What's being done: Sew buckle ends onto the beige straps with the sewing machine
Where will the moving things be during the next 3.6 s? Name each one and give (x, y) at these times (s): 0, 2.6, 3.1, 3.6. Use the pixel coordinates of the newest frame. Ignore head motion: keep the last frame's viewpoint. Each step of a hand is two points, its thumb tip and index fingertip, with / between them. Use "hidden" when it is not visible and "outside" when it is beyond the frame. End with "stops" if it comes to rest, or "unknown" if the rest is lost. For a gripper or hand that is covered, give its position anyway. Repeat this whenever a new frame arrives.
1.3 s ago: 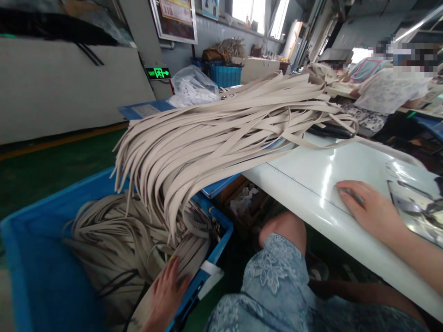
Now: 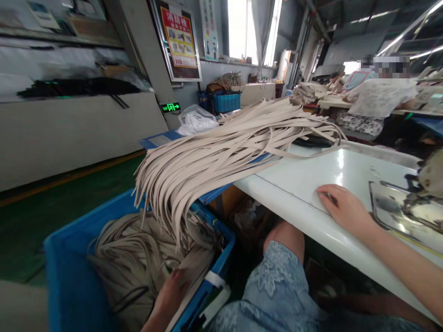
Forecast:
beige strap: hidden (363, 226) (421, 235) (389, 230)
left hand: (184, 280)/(187, 271) (408, 306)/(409, 292) unknown

